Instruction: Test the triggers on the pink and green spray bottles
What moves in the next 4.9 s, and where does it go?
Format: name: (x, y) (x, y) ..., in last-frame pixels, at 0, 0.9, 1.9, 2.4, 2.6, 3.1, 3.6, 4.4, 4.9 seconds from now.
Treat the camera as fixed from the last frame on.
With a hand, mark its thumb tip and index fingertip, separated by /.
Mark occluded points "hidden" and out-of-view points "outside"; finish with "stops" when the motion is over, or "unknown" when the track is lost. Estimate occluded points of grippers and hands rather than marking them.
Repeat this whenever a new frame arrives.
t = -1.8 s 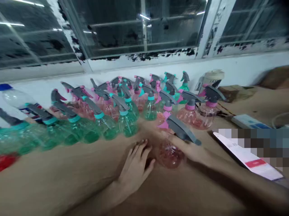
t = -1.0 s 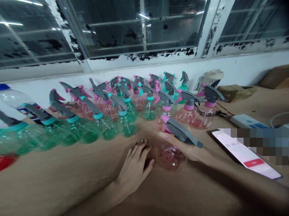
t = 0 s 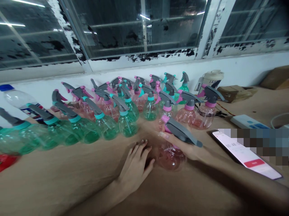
pink spray bottle with grey head: (173, 148) (173, 147) (174, 147) (174, 147) (175, 149) (173, 148) (172, 150) (146, 124) (146, 120)
left hand: (151, 160)/(151, 150) (152, 160)/(152, 150) (152, 160)/(152, 150) (152, 160)/(152, 149) (152, 160)/(152, 149) (152, 159)/(152, 149) (152, 160)/(153, 150) (157, 170)/(158, 164) (157, 170)/(159, 162)
right hand: (161, 135)/(163, 136) (163, 135)/(165, 137) (161, 137)/(164, 138) (161, 135)/(162, 137) (161, 134)/(166, 137) (160, 144)/(170, 143) (176, 161)/(180, 132) (142, 130)/(151, 117) (143, 124)/(150, 111)

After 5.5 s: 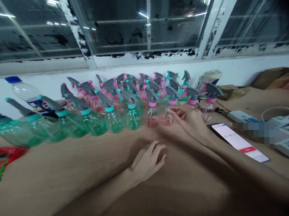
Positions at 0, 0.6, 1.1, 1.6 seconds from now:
pink spray bottle with grey head: (170, 109) (170, 109) (193, 134) (197, 137)
right hand: (170, 112)/(170, 108) (169, 108)/(174, 102) (198, 134)/(201, 117) (190, 133)/(185, 121)

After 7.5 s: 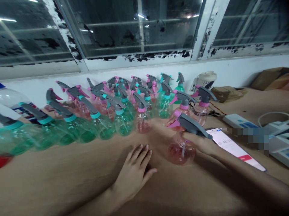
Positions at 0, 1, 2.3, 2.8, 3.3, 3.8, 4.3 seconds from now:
right hand: (178, 134)/(178, 132) (175, 133)/(178, 136) (175, 134)/(174, 136) (174, 133)/(172, 133) (177, 134)/(176, 136) (173, 133)/(173, 134) (174, 132)/(171, 134)

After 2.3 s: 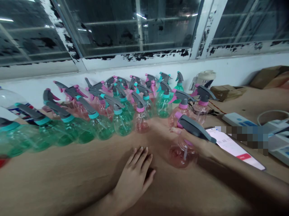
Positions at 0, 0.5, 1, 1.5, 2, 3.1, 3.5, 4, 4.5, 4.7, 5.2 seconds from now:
pink spray bottle with grey head: (184, 145) (183, 143) (185, 147) (183, 146) (183, 147) (183, 149) (181, 140) (162, 117) (161, 112) stops
pink spray bottle with grey head: (181, 111) (181, 111) (181, 111) (181, 111) (181, 111) (181, 111) (181, 111) (181, 111) (181, 111) (181, 111) (183, 117)
left hand: (154, 171)/(153, 157) (154, 170)/(153, 157) (154, 170)/(154, 157) (154, 171)/(153, 157) (154, 170)/(153, 157) (154, 175)/(155, 163) (152, 180)/(155, 170) (151, 180)/(154, 171) (151, 180)/(155, 171) (150, 179)/(154, 170) (149, 177)/(153, 169)
right hand: (175, 134)/(173, 136) (173, 132)/(172, 132) (176, 134)/(175, 136) (172, 133)/(172, 134) (173, 132)/(170, 134) (180, 151)/(182, 140) (186, 146)/(187, 135) (164, 117)/(166, 112) (172, 116)/(174, 114) (191, 111)/(194, 110) (182, 117)/(188, 112)

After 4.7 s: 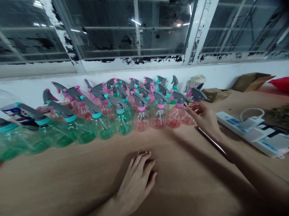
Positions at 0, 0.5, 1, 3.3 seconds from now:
pink spray bottle with grey head: (177, 112) (181, 115) (197, 149) (179, 138)
right hand: (187, 109)/(189, 109) (179, 116)/(184, 111) (190, 155)/(195, 131) (170, 128)/(170, 131)

